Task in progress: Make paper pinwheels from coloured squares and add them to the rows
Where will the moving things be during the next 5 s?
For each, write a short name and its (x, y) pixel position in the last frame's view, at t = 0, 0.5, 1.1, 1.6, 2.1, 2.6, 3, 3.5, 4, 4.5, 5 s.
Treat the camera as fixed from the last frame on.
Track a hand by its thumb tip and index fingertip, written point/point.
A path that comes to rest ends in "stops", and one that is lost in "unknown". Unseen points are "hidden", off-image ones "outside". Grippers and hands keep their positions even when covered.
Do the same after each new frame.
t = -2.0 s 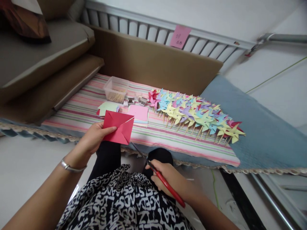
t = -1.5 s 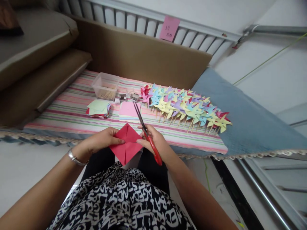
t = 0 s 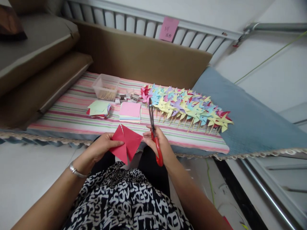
red paper square: (126, 143) (128, 138) (126, 135) (118, 135) (119, 136) (120, 136) (121, 137) (125, 147) (131, 138) (131, 135) (122, 134)
red-handled scissors: (154, 134) (148, 132) (147, 133) (153, 161) (153, 162) (153, 162) (154, 162) (161, 149) (148, 131) (149, 133) (147, 142)
left hand: (126, 142)/(126, 141) (125, 134)/(128, 132) (129, 136)/(128, 131) (120, 134)/(120, 130) (122, 136)/(120, 132) (123, 137)/(123, 135) (124, 136)/(123, 134) (128, 147)/(127, 144) (127, 137)/(129, 137) (130, 137)/(130, 135) (125, 133)/(122, 129)
right hand: (143, 139)/(146, 127) (139, 134)/(142, 124) (138, 133)/(142, 126) (144, 165)/(141, 158) (145, 168)/(144, 165) (144, 168)/(144, 165) (145, 168)/(145, 165) (155, 152)/(152, 140) (140, 136)/(141, 126) (141, 134)/(144, 126) (139, 145)/(138, 134)

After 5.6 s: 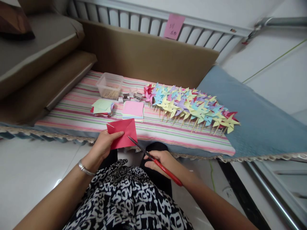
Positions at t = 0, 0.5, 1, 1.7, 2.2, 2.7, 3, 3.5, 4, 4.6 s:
red paper square: (123, 133) (125, 134) (124, 135) (126, 142) (134, 140) (128, 127) (122, 102) (121, 96) (123, 94) (124, 94)
red-handled scissors: (155, 161) (155, 160) (155, 161) (172, 149) (152, 131) (151, 128) (144, 120) (137, 111) (139, 114) (140, 114)
left hand: (126, 132)/(124, 130) (127, 133)/(125, 129) (128, 134)/(126, 131) (128, 141)/(126, 140) (131, 135)/(132, 135) (132, 126)/(130, 123) (125, 102)/(123, 102) (124, 95)/(123, 95) (125, 95)/(125, 94) (128, 95)/(126, 94)
right hand: (145, 164)/(145, 162) (146, 165)/(146, 163) (146, 165)/(147, 164) (166, 155)/(162, 147) (144, 135)/(145, 126) (142, 128)/(145, 121) (136, 120)/(136, 114) (130, 109)/(130, 111) (132, 112)/(133, 115) (133, 113)/(133, 116)

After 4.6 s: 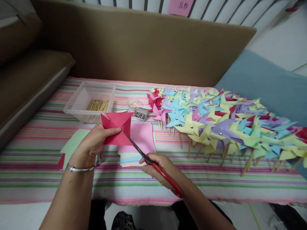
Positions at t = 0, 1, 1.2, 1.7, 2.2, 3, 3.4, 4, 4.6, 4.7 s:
red paper square: (118, 128) (119, 130) (119, 131) (112, 125) (56, 110) (138, 135) (148, 138) (158, 122) (136, 126) (134, 124)
red-handled scissors: (153, 164) (152, 163) (152, 164) (153, 167) (133, 161) (130, 162) stops
left hand: (124, 129)/(122, 125) (124, 130)/(122, 125) (124, 130)/(122, 125) (115, 126)/(114, 119) (67, 110)/(68, 107) (143, 134)/(142, 128) (154, 138)/(151, 133) (138, 123)/(136, 119) (131, 122)/(135, 117) (129, 122)/(134, 117)
right hand: (140, 168)/(140, 166) (139, 169)/(140, 166) (139, 169)/(140, 167) (145, 170)/(143, 168) (127, 163)/(129, 156) (148, 126)/(144, 126) (161, 123)/(162, 117) (172, 122)/(170, 122) (148, 139)/(138, 137) (142, 140)/(136, 137)

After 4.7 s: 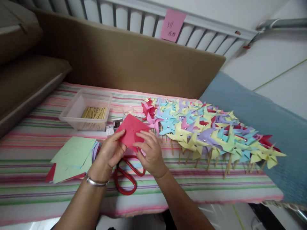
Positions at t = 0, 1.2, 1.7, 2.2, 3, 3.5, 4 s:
red paper square: (131, 132) (138, 136) (139, 137) (135, 142) (140, 146) (144, 141) (136, 137)
left hand: (126, 130)/(130, 125) (141, 138)/(138, 137) (144, 141)/(139, 135) (135, 145)/(134, 139) (142, 148)/(139, 141) (145, 142)/(142, 140) (138, 138)/(134, 136)
right hand: (138, 147)/(133, 145) (141, 141)/(142, 143) (142, 141)/(143, 144) (141, 141)/(148, 126) (142, 146)/(142, 134) (146, 139)/(149, 129) (145, 137)/(149, 127)

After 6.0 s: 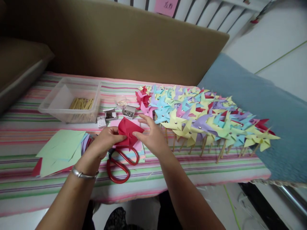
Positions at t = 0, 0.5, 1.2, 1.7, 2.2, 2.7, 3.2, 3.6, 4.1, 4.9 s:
red paper square: (129, 133) (136, 142) (136, 128) (121, 126) (116, 125) (126, 130) (126, 131) (129, 134) (135, 143) (130, 130)
left hand: (130, 137)/(128, 135) (135, 145)/(134, 144) (136, 129)/(134, 128) (121, 124)/(119, 123) (116, 123)/(114, 123) (128, 131)/(127, 130) (129, 132)/(127, 133) (130, 134)/(127, 134) (135, 143)/(133, 141) (132, 130)/(129, 128)
right hand: (134, 133)/(137, 115) (137, 141)/(131, 123) (138, 126)/(142, 117) (137, 128)/(135, 117) (127, 136)/(123, 137) (130, 132)/(129, 133) (131, 132)/(130, 134) (132, 133)/(131, 122) (136, 141)/(130, 129) (133, 128)/(137, 121)

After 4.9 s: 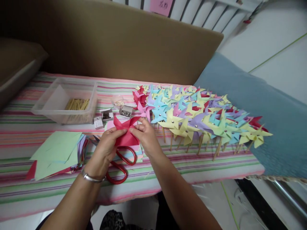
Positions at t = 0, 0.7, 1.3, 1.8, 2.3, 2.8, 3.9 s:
red paper square: (127, 130) (112, 125) (117, 128) (122, 131) (123, 132) (122, 129) (82, 123)
left hand: (129, 130)/(127, 129) (112, 123)/(110, 122) (121, 127)/(117, 127) (125, 134)/(124, 132) (126, 134)/(124, 133) (124, 129)/(120, 131) (86, 124)/(85, 121)
right hand: (130, 128)/(135, 121) (126, 137)/(120, 131) (125, 132)/(123, 133) (127, 132)/(126, 133) (128, 134)/(128, 135) (134, 125)/(137, 122) (119, 131)/(119, 129)

